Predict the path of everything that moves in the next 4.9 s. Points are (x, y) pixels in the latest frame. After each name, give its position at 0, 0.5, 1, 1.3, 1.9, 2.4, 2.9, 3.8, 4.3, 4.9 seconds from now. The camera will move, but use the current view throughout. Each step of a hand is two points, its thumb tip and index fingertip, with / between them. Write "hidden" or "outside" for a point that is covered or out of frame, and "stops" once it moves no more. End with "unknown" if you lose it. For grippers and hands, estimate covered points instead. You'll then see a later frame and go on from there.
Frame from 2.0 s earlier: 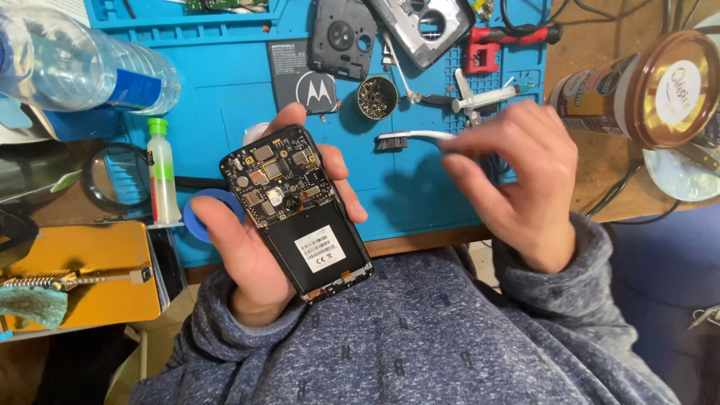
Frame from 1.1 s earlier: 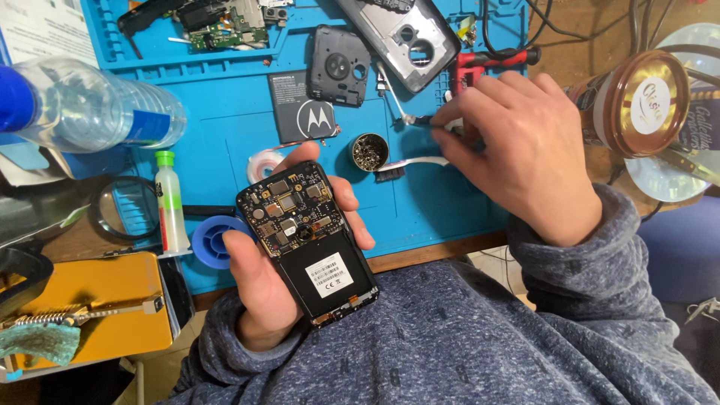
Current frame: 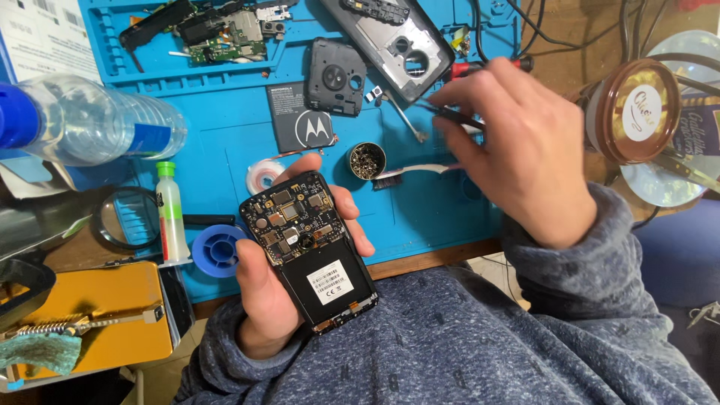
opened smartphone with exposed board: (308, 251) (305, 251) (303, 253) (304, 252) (311, 243) (312, 240) (314, 239) (319, 231) (316, 233) (315, 235)
black curved tweezers: (459, 117) (420, 89) (420, 87) (420, 87) (447, 105) (434, 97) (428, 99) (452, 132) (424, 95) (426, 96)
tiny black phone part: hidden hidden hidden hidden hidden (381, 104) (377, 105) (396, 150) stops
left hand: (244, 252)/(317, 167) (247, 255)/(319, 171) (256, 258)/(320, 173) (259, 256)/(320, 172) (267, 248)/(321, 165) (278, 241)/(320, 166) (283, 241)/(321, 164) (289, 233)/(325, 162) (287, 239)/(324, 166) (287, 241)/(326, 168)
right hand: (441, 115)/(446, 105) (418, 88)/(414, 83) (420, 88)/(410, 81) (415, 85)/(410, 83) (439, 103)/(442, 100) (426, 102)/(429, 92) (434, 104)/(431, 97) (457, 142)/(446, 131) (425, 99)/(416, 92) (426, 100)/(417, 92)

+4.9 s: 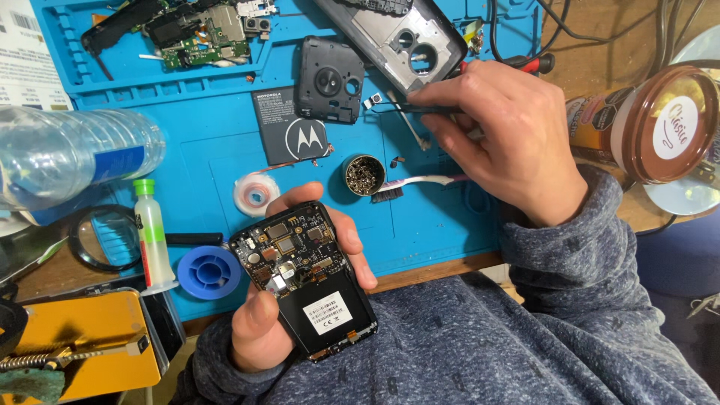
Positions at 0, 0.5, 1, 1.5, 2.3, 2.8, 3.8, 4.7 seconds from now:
opened smartphone with exposed board: (303, 279) (304, 281) (304, 286) (307, 289) (312, 284) (324, 296) (350, 314) (357, 308)
black curved tweezers: (430, 109) (397, 107) (400, 120) (421, 246) (456, 239) (469, 219) hidden hidden
small camera module with flex connector: (372, 101) (371, 101) (371, 113) (390, 243) (413, 238) (413, 239) hidden (412, 233)
left hand: (270, 297)/(317, 195) (270, 297)/(317, 195) (269, 305)/(320, 198) (245, 309)/(321, 191) (260, 300)/(289, 209) (237, 314)/(347, 194) (285, 349)/(360, 209) (304, 344)/(347, 226)
right hand: (430, 111)/(420, 103) (413, 116)/(415, 108) (430, 115)/(414, 118) (453, 247)/(431, 243) (474, 245)/(467, 235) (467, 221)/(487, 218) (377, 280)/(361, 233) (412, 248)/(436, 234)

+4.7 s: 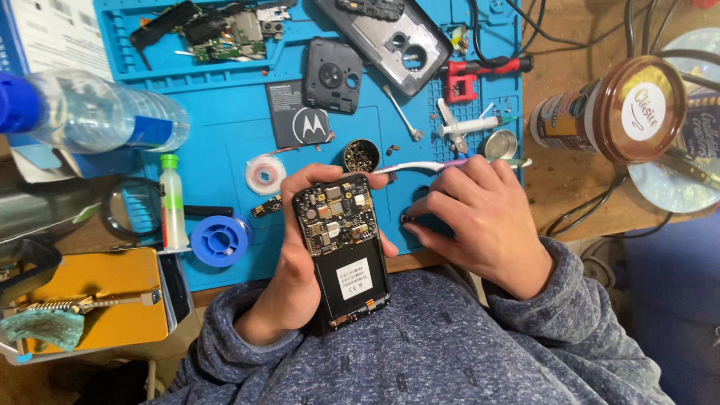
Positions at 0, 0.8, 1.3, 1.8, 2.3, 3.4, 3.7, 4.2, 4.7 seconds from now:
opened smartphone with exposed board: (342, 250) (346, 259) (347, 260) (351, 260) (354, 262) (355, 258) stops
small camera module with flex connector: (406, 218) (351, 211) (350, 209) (355, 217) (363, 221) (370, 224) (372, 225) (372, 224) (364, 224)
left hand: (291, 262)/(339, 187) (301, 262)/(357, 174) (300, 263)/(363, 174) (317, 265)/(363, 176) (299, 272)/(367, 180) (324, 278)/(369, 177) (331, 284)/(368, 176) (328, 282)/(366, 175) (327, 279)/(365, 175)
right hand: (404, 228)/(427, 215) (349, 226)/(361, 205) (352, 227)/(353, 204) (356, 226)/(362, 213) (386, 214)/(382, 184) (368, 236)/(372, 212) (373, 235)/(376, 194) (372, 234)/(377, 190) (374, 228)/(378, 218)

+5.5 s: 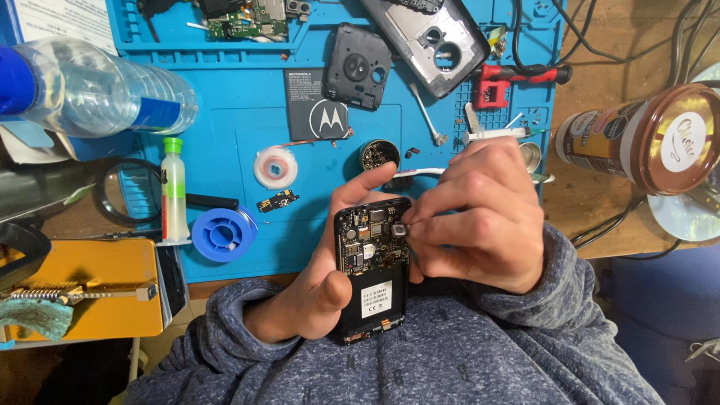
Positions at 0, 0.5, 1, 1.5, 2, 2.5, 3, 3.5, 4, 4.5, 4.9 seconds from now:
opened smartphone with exposed board: (371, 270) (370, 267) (369, 268) (370, 268) (375, 265) (375, 266) (382, 259) stops
small camera module with flex connector: (401, 230) (385, 231) (379, 228) (381, 235) (387, 235) (381, 235) (394, 233) (392, 233) (396, 234) (392, 233) (388, 234)
left hand: (337, 287)/(388, 177) (335, 281)/(387, 179) (335, 284)/(387, 178) (337, 280)/(388, 178) (358, 294)/(389, 179) (355, 291)/(391, 178) (373, 285)/(392, 175) stops
right hand: (405, 254)/(420, 234) (407, 265)/(406, 248) (406, 264)/(401, 241) (396, 256)/(399, 233) (396, 240)/(416, 235) (387, 251)/(390, 233) (387, 243)/(400, 229) (388, 244)/(404, 228) (391, 241)/(403, 229) (389, 240)/(402, 232) (388, 242)/(396, 231)

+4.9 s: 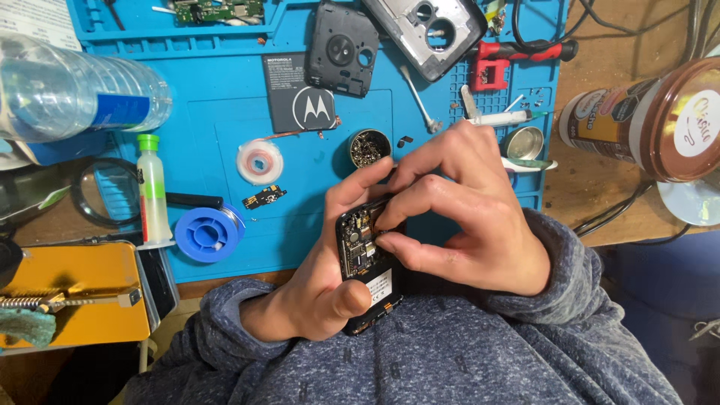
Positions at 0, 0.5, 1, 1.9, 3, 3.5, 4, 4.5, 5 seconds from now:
small camera module with flex connector: (378, 233) (376, 234) (376, 231) (379, 237) (376, 250) (377, 249) (378, 254) stops
left hand: (359, 298)/(383, 170) (354, 297)/(384, 173) (328, 270)/(381, 172) (340, 296)/(384, 173) (363, 328)/(378, 186) (355, 329)/(382, 185) (350, 333)/(374, 183) (351, 344)/(379, 185) (353, 348)/(371, 187)
right hand: (377, 241)/(387, 229) (381, 247)/(385, 229) (400, 238)/(389, 205) (391, 237)/(392, 210) (394, 254)/(403, 229) (395, 251)/(415, 216) (400, 256)/(410, 215) (395, 259)/(416, 229) (397, 262)/(413, 225)

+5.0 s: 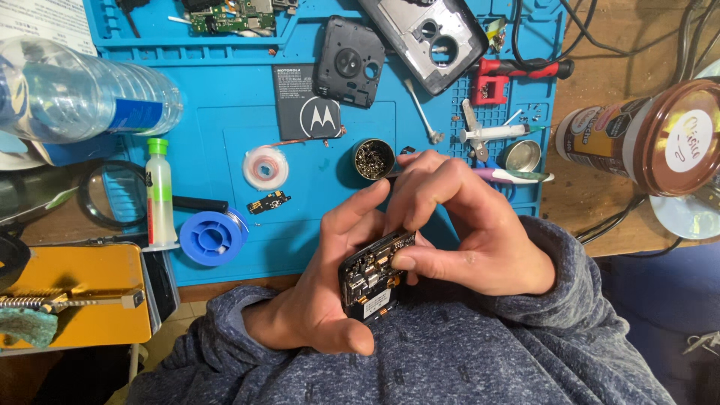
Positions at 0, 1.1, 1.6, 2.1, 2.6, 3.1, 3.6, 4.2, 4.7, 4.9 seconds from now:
left hand: (361, 349)/(379, 193) (379, 351)/(380, 200) (379, 349)/(381, 199) (381, 359)/(379, 204) (379, 351)/(382, 197) (379, 346)/(384, 193) (373, 341)/(382, 185) (376, 344)/(376, 187) (386, 346)/(382, 187) (343, 331)/(375, 176)
right hand: (403, 266)/(419, 230) (400, 267)/(421, 242) (405, 268)/(426, 243) (403, 271)/(426, 252) (403, 267)/(430, 242) (403, 266)/(426, 240) (413, 267)/(421, 233) (393, 275)/(420, 222) (395, 274)/(409, 219) (407, 299)/(409, 214)

